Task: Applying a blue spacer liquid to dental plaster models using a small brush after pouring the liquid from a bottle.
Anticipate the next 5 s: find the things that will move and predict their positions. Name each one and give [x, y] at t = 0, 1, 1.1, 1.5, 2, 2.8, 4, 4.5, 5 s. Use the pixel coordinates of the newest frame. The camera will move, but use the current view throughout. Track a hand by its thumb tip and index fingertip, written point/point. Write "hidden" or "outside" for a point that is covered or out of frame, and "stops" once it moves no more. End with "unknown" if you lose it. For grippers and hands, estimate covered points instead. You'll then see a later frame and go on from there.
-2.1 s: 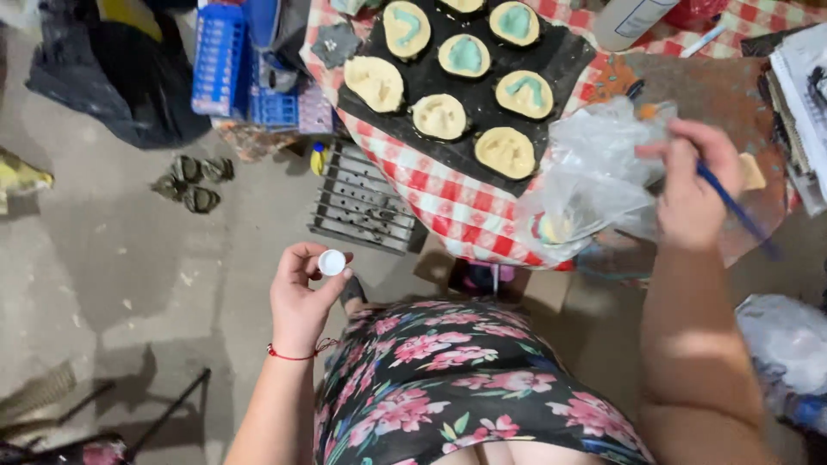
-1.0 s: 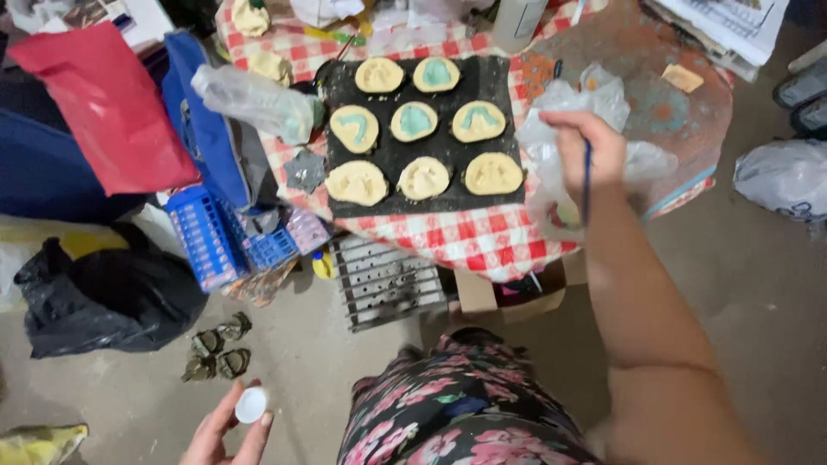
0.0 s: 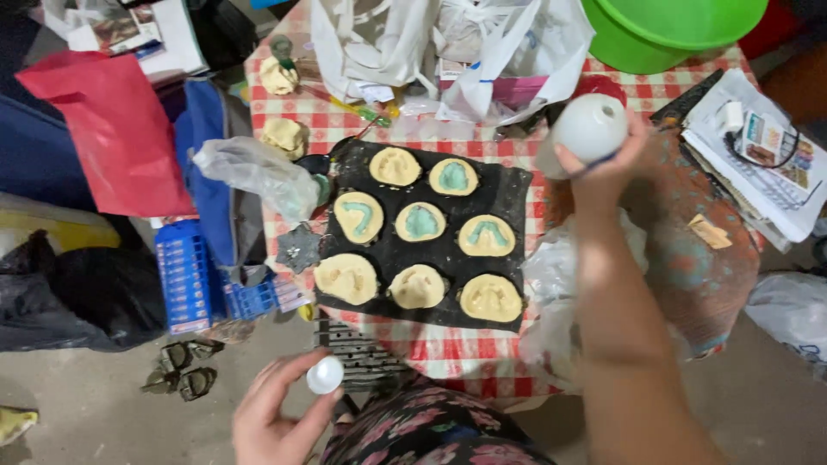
small white bottle cap: [324, 375] outside outside outside outside [311, 463] [366, 424] [389, 358] [406, 344]
blue-handled paintbrush: [601, 160] [386, 445] [388, 441] [406, 438] [430, 453] [452, 461] [583, 129] [575, 258] [468, 359]
translucent white plastic bottle with blue label: [581, 134] [374, 347] [378, 342] [397, 330] [421, 330] [434, 347] [562, 125] [563, 133] [563, 133]
left hand: [338, 385]/[326, 355] outside/[222, 460] outside/[230, 453] outside/[249, 443] outside/[268, 451] outside/[309, 444] [378, 437]/[361, 409] [404, 371]/[387, 342] [418, 356]/[409, 331]
right hand: [555, 147]/[628, 113] [315, 418]/[328, 413] [324, 408]/[329, 411] [347, 401]/[340, 409] [374, 409]/[359, 418] [368, 429]/[387, 428] [547, 126]/[597, 100] [539, 252]/[525, 227] [431, 356]/[420, 352]

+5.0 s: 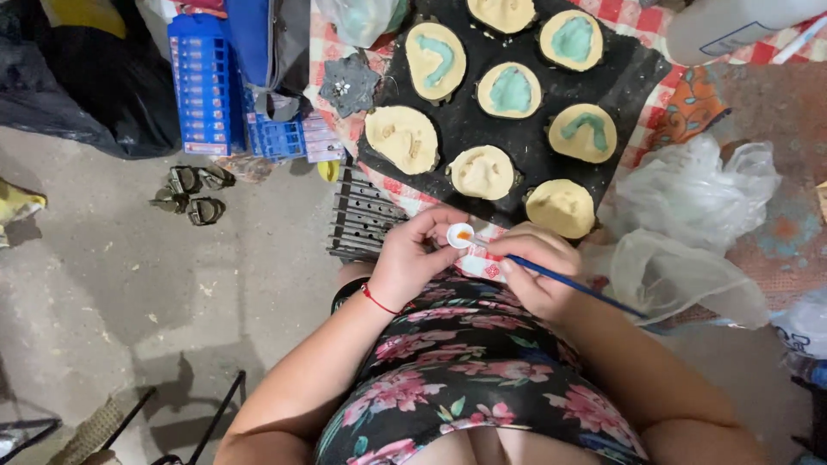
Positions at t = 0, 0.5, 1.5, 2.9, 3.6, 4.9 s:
small white bottle cap: [460, 235] [456, 236] [459, 248] [460, 252] [461, 255] [468, 237]
blue-handled paintbrush: [549, 274] [545, 223] [499, 138] [504, 157] [524, 115] [552, 270]
left hand: [471, 252]/[468, 222] [467, 252]/[464, 223] [463, 265]/[460, 235] [462, 270]/[460, 240] [464, 272]/[463, 243] [482, 255]/[478, 225]
right hand: [503, 259]/[488, 250] [516, 217]/[502, 215] [484, 150]/[487, 151] [475, 164]/[475, 163] [487, 133]/[482, 135] [504, 257]/[495, 253]

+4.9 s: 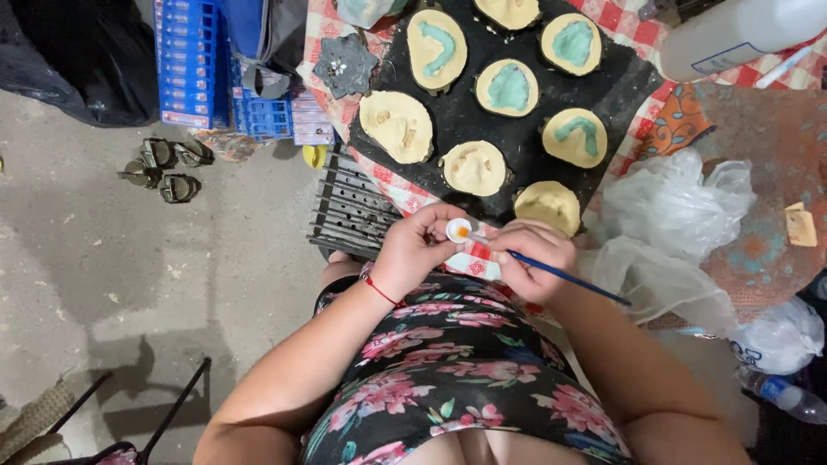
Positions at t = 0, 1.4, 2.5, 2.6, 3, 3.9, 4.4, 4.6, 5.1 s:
blue-handled paintbrush: [543, 267] [536, 143] [480, 127] [484, 132] [544, 129] [551, 220] [525, 144] [534, 158] [521, 178]
left hand: [471, 249]/[470, 219] [456, 256]/[458, 225] [453, 257]/[455, 226] [453, 257]/[454, 225] [456, 257]/[458, 227] [458, 244]/[457, 215] [456, 249]/[456, 219] [459, 250]/[459, 219] [462, 250]/[463, 221]
right hand: [495, 251]/[486, 247] [514, 168]/[509, 168] [477, 143]/[498, 142] [484, 148]/[498, 147] [516, 154]/[510, 151] [500, 208]/[495, 212] [492, 148]/[492, 153] [500, 157]/[497, 164] [497, 170]/[498, 179]

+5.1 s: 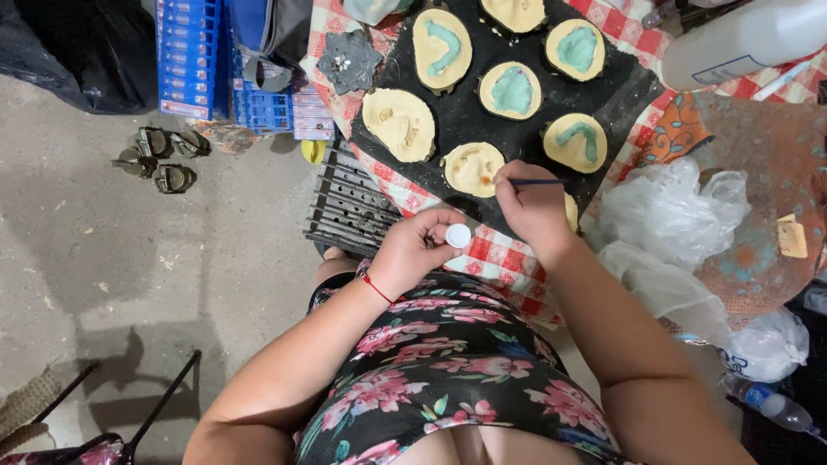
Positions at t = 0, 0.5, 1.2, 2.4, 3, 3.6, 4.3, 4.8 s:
blue-handled paintbrush: [523, 182] [524, 170] [510, 154] [549, 233] [494, 159] [493, 140] [502, 135] [501, 149]
right hand: [500, 174]/[500, 182] [504, 170]/[506, 176] [495, 160]/[494, 166] [498, 225]/[488, 228] [471, 166]/[471, 167] [476, 153]/[477, 156] [479, 149]/[479, 152] [468, 154]/[465, 159]

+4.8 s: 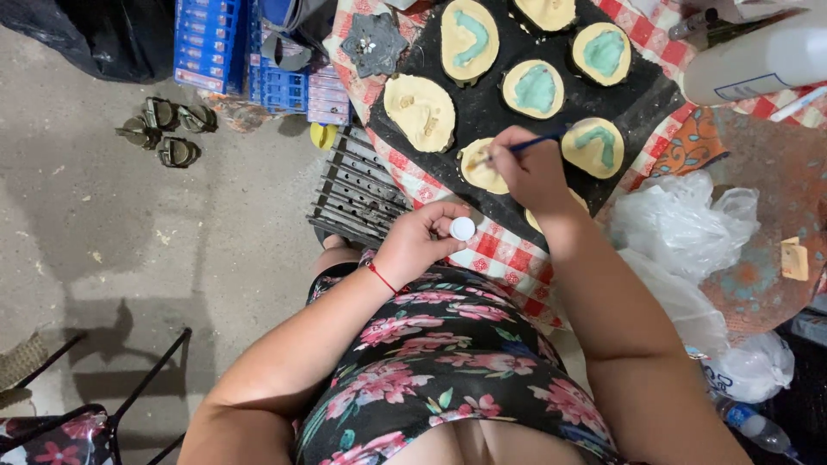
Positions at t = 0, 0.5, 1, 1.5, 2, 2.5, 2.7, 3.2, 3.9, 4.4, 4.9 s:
blue-handled paintbrush: [522, 146] [526, 179] [536, 191] [555, 174] [560, 146] [544, 134] [552, 135] [532, 152] [541, 163] [538, 159] [523, 144]
right hand: [488, 149]/[484, 153] [493, 177]/[491, 177] [507, 181]/[504, 179] [526, 171]/[518, 175] [529, 155]/[530, 157] [523, 149]/[528, 153] [534, 142]/[533, 143] [510, 148]/[510, 150] [508, 153]/[504, 148] [504, 150]/[497, 151] [492, 151]/[485, 153]

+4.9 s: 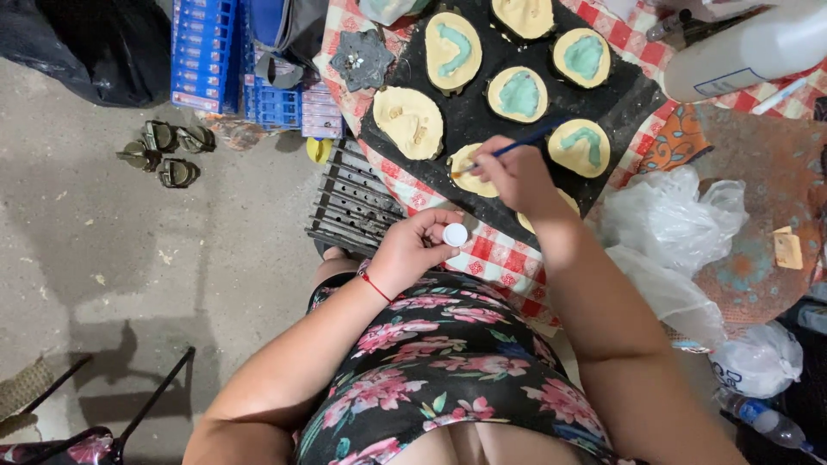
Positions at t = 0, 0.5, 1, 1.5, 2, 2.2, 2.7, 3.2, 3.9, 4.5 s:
small white bottle cap: [454, 235] [452, 235] [459, 234] [458, 235] [457, 235] [458, 237] [461, 235] [458, 235] [462, 222] [475, 206]
blue-handled paintbrush: [510, 147] [555, 128] [548, 147] [556, 181] [536, 182] [511, 183] [530, 183] [524, 162] [559, 188] [552, 236]
left hand: [457, 252]/[460, 222] [458, 252]/[460, 223] [462, 254]/[466, 223] [463, 252]/[465, 223] [461, 254]/[464, 225] [460, 254]/[463, 224] [464, 253]/[468, 224] [462, 254]/[465, 224] [465, 241]/[468, 211] [476, 226]/[480, 196]
right hand: [481, 155]/[474, 157] [528, 131]/[522, 137] [518, 145]/[508, 140] [529, 168]/[521, 168] [501, 173]/[500, 174] [482, 179]/[479, 172] [490, 180]/[489, 178] [489, 174]/[488, 179] [530, 181]/[530, 183] [510, 218]/[502, 212]

